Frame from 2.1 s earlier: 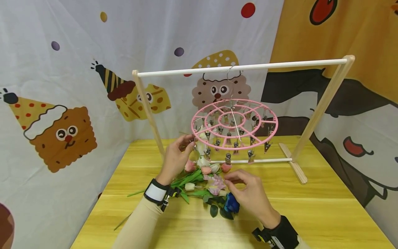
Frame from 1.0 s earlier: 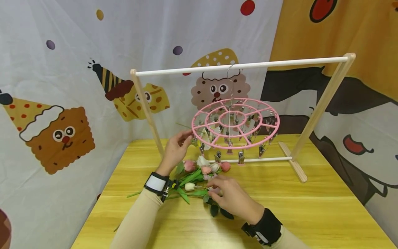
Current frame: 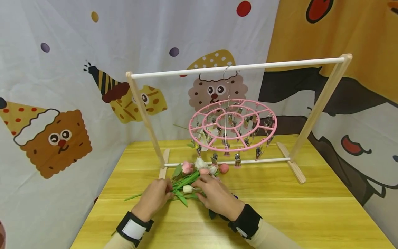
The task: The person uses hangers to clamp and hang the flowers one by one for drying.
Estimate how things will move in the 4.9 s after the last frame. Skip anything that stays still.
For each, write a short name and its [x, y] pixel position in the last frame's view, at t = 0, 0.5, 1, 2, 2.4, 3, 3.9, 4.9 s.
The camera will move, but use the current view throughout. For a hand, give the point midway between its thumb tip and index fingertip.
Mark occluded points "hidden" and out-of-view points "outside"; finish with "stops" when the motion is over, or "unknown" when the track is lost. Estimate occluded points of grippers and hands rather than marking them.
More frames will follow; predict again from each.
pink tulip with green stem: [191, 178] [190, 178] [187, 178] [196, 175] [199, 172] [216, 167] [228, 168] [223, 166]
left hand: [174, 195] [173, 194] [179, 185] [193, 178] [181, 167] [211, 168] [214, 155] [214, 157]
right hand: [195, 193] [194, 192] [193, 184] [205, 181] [214, 176] [221, 174] [229, 160] [229, 162]

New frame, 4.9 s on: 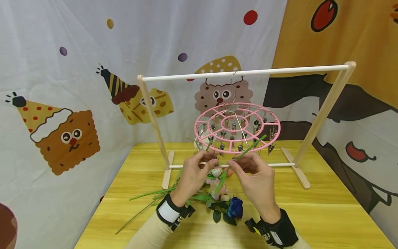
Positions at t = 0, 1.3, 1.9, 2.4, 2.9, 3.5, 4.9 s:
pink tulip with green stem: [229, 167] [225, 164] [223, 164] [222, 164] [221, 163] [217, 166] [217, 164]
left hand: [219, 158] [210, 156] [212, 156] [211, 156] [213, 155] [209, 151] [197, 149]
right hand: [235, 164] [233, 164] [230, 166] [228, 167] [226, 166] [226, 173] [223, 186]

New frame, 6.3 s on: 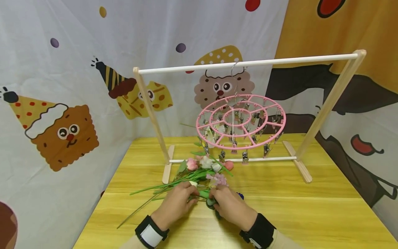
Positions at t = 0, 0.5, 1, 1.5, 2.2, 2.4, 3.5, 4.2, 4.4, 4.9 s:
blue rose with dark leaves: [213, 201] [215, 199] [217, 194] [218, 190] [214, 195] [216, 197] [225, 190] [231, 179] [232, 177] [229, 175]
left hand: [200, 200] [196, 198] [195, 186] [199, 176] [210, 175] [219, 179] [230, 165] [226, 159] [225, 156] [224, 154]
right hand: [214, 205] [217, 200] [220, 193] [220, 189] [216, 183] [216, 184] [235, 175] [249, 166] stops

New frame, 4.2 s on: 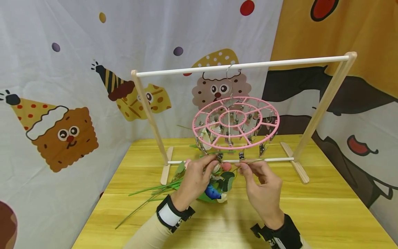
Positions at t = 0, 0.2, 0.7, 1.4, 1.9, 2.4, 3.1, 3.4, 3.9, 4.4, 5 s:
blue rose with dark leaves: [225, 178] [226, 176] [223, 174] [215, 169] [214, 167] [214, 167] [213, 167] [211, 168] [207, 169] [204, 168] [202, 165]
left hand: [221, 159] [221, 157] [219, 154] [216, 157] [214, 157] [215, 158] [216, 158] [215, 157] [206, 159] [205, 161] [205, 155]
right hand: [244, 166] [245, 165] [244, 163] [240, 165] [238, 166] [235, 166] [234, 167] [232, 167] [226, 168] [220, 169] [215, 169]

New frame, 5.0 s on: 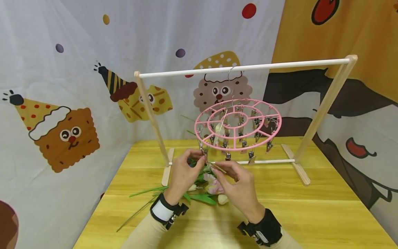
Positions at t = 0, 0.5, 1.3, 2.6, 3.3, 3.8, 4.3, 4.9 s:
blue rose with dark leaves: [204, 166] [196, 158] [186, 147] [201, 145] stops
white tulip with green stem: [200, 198] [200, 198] [200, 198] [200, 198] [200, 198] [193, 198] [193, 193] [201, 181]
left hand: [207, 156] [201, 149] [195, 140] [192, 144] [190, 195] [185, 200] [188, 192] [202, 185]
right hand: [217, 170] [221, 178] [225, 184] [223, 186] [206, 195] [204, 203] [207, 200] [204, 186]

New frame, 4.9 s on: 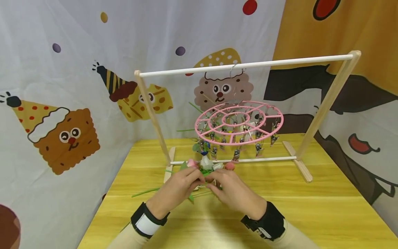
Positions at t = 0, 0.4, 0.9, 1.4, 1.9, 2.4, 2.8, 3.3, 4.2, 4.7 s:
white tulip with green stem: [205, 181] [208, 175] [216, 170] [221, 172] [220, 169] [221, 162] [217, 159] [213, 158] [210, 157] [208, 156]
left hand: [205, 185] [203, 173] [196, 152] [204, 146] [206, 143] [207, 146] [207, 149] [202, 146] stops
right hand: [207, 185] [216, 183] [219, 178] [222, 171] [224, 165] [228, 159] [225, 160] [221, 161] [218, 160] [217, 160]

